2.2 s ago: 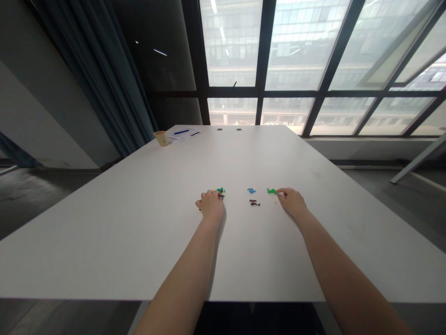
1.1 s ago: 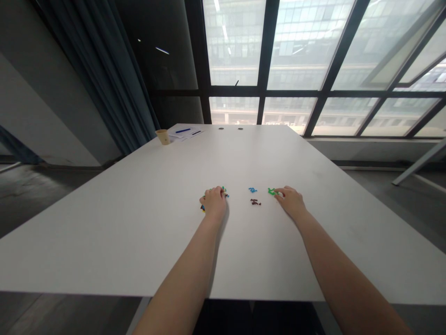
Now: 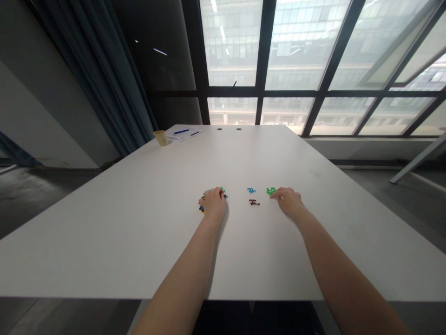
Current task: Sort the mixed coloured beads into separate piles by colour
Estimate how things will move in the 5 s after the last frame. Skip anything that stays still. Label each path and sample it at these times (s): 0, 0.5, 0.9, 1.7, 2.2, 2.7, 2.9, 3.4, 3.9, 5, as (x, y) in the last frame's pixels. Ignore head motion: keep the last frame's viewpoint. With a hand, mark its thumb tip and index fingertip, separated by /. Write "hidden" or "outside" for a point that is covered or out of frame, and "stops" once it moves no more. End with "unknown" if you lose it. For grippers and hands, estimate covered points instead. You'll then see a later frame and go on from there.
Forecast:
yellow bead: (272, 197) (298, 184) (291, 191) (291, 192) hidden hidden hidden hidden hidden hidden
blue bead: hidden hidden hidden hidden (242, 193) (248, 200) (255, 191) (254, 189) hidden hidden
left hand: (221, 193)/(223, 194) (222, 192)/(224, 191) (223, 192)/(225, 192) (228, 189)/(229, 188) (243, 192)/(242, 190) (249, 203)/(252, 203) (233, 193)/(237, 189) (226, 199)/(229, 197) (237, 192)/(237, 191) (243, 193)/(244, 194)
right hand: (281, 197)/(272, 198) (303, 188)/(295, 183) (295, 192)/(292, 191) (302, 185)/(299, 183) (274, 188)/(270, 187) (251, 202)/(245, 201) (256, 193)/(254, 193) (257, 187)/(255, 189) (256, 191)/(251, 190) (252, 194)/(249, 192)

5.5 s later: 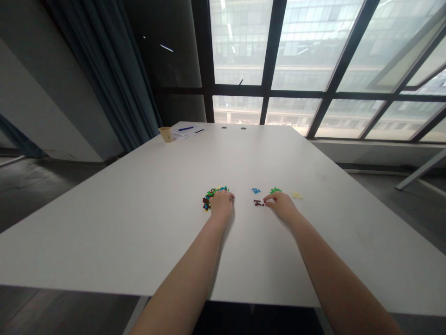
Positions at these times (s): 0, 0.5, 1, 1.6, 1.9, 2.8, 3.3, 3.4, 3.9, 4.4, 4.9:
blue bead: hidden hidden hidden hidden hidden (250, 195) (251, 196) (252, 198) (252, 199) (260, 192) (260, 191)
left hand: (232, 198)/(234, 200) (233, 197)/(234, 199) (234, 197)/(234, 199) (234, 197)/(234, 199) (234, 196)/(234, 197) (252, 199)/(250, 194) (251, 199)/(248, 194) (251, 200)/(247, 195) (250, 199)/(248, 198) (241, 194)/(243, 193) (230, 197)/(232, 197)
right hand: (266, 203)/(264, 200) (268, 202)/(257, 202) (268, 202)/(257, 202) (268, 203)/(258, 203) (273, 200)/(265, 199) (262, 195)/(257, 194) (255, 198)/(252, 196) (254, 198)/(251, 196) (255, 199)/(252, 199) (262, 194)/(260, 194) (263, 192)/(261, 192)

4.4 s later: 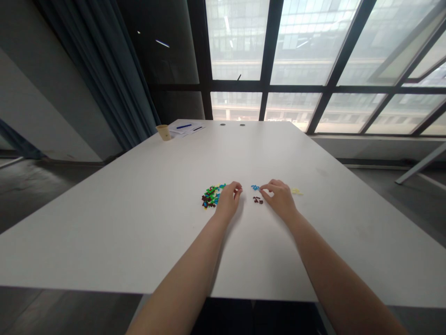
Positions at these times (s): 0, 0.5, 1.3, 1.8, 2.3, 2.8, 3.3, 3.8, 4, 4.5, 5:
green bead: hidden hidden hidden (249, 189) (250, 192) (270, 188) (268, 185) hidden hidden hidden hidden
yellow bead: hidden hidden hidden hidden hidden hidden hidden hidden (241, 191) (249, 191) (252, 190)
left hand: (241, 191)/(243, 190) (230, 194)/(231, 194) (234, 190)/(239, 190) (248, 193)/(248, 187) (248, 193)/(247, 188) (227, 193)/(228, 190) (225, 194)/(225, 192) (231, 190)/(233, 192) (240, 187)/(239, 186) (247, 192)/(248, 193) (248, 192)/(248, 191)
right hand: (262, 191)/(260, 191) (263, 189)/(261, 189) (266, 190)/(260, 190) (258, 193)/(252, 192) (253, 193)/(250, 192) (268, 189)/(266, 191) (267, 185)/(264, 186) (269, 187)/(265, 188) (266, 188)/(263, 189) (250, 193)/(248, 191) (253, 191)/(250, 191)

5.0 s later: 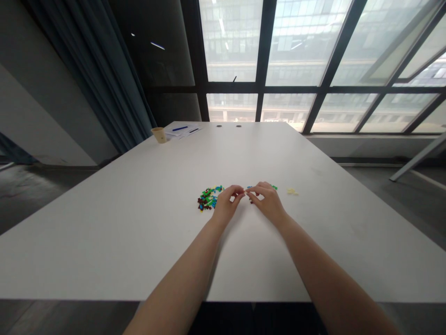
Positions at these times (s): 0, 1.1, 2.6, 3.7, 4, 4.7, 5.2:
yellow bead: (246, 192) (298, 195) (297, 194) hidden hidden hidden hidden
green bead: hidden hidden (246, 194) (275, 188) (275, 188) hidden hidden
left hand: (244, 194)/(244, 193) (218, 196)/(222, 197) (245, 195)/(245, 195) (218, 198)/(224, 194) (218, 198)/(221, 194) (240, 188)/(244, 192) (241, 190)/(244, 193)
right hand: (248, 192)/(246, 193) (301, 196)/(301, 196) (248, 195)/(246, 195) (282, 182)/(281, 184) (277, 184)/(276, 185) (256, 190)/(254, 191) (249, 195)/(246, 191)

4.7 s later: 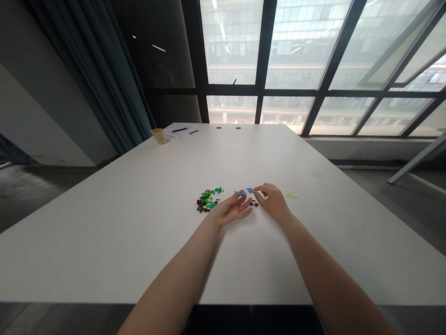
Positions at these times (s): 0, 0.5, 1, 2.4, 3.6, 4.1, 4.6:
blue bead: (241, 195) (241, 196) (244, 194) (257, 188) stops
yellow bead: hidden hidden hidden hidden (259, 191) (298, 195) (295, 195)
left hand: (239, 190)/(243, 194) (240, 191)/(243, 195) (243, 193)/(241, 193) (222, 196)/(225, 198) (238, 196)/(239, 188) (220, 201)/(226, 201) (219, 200)/(223, 199)
right hand: (255, 192)/(253, 193) (248, 197)/(245, 193) (248, 195)/(246, 194) (267, 190)/(264, 191) (261, 191)/(260, 192) (301, 196)/(299, 195) (301, 187)/(300, 185)

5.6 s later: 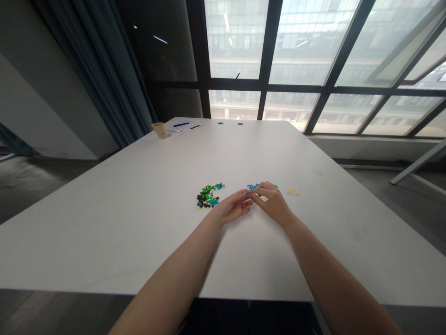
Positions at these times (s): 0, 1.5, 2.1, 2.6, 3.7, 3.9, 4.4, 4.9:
blue bead: (249, 194) (259, 189) (258, 188) (258, 188) hidden hidden hidden hidden
dark brown bead: hidden hidden hidden hidden (246, 189) (246, 189) (255, 191) (258, 197)
left hand: (248, 195)/(250, 192) (224, 199)/(226, 196) (218, 197)/(223, 197) (219, 193)/(220, 191) (245, 192)/(245, 190) (245, 192)/(246, 190) (239, 191)/(243, 188) (224, 196)/(226, 193)
right hand: (252, 195)/(247, 194) (261, 189)/(261, 191) (262, 192)/(259, 191) (267, 190)/(264, 187) (260, 191)/(256, 190) (254, 191)/(249, 188) (257, 193)/(254, 192) (263, 197)/(258, 197)

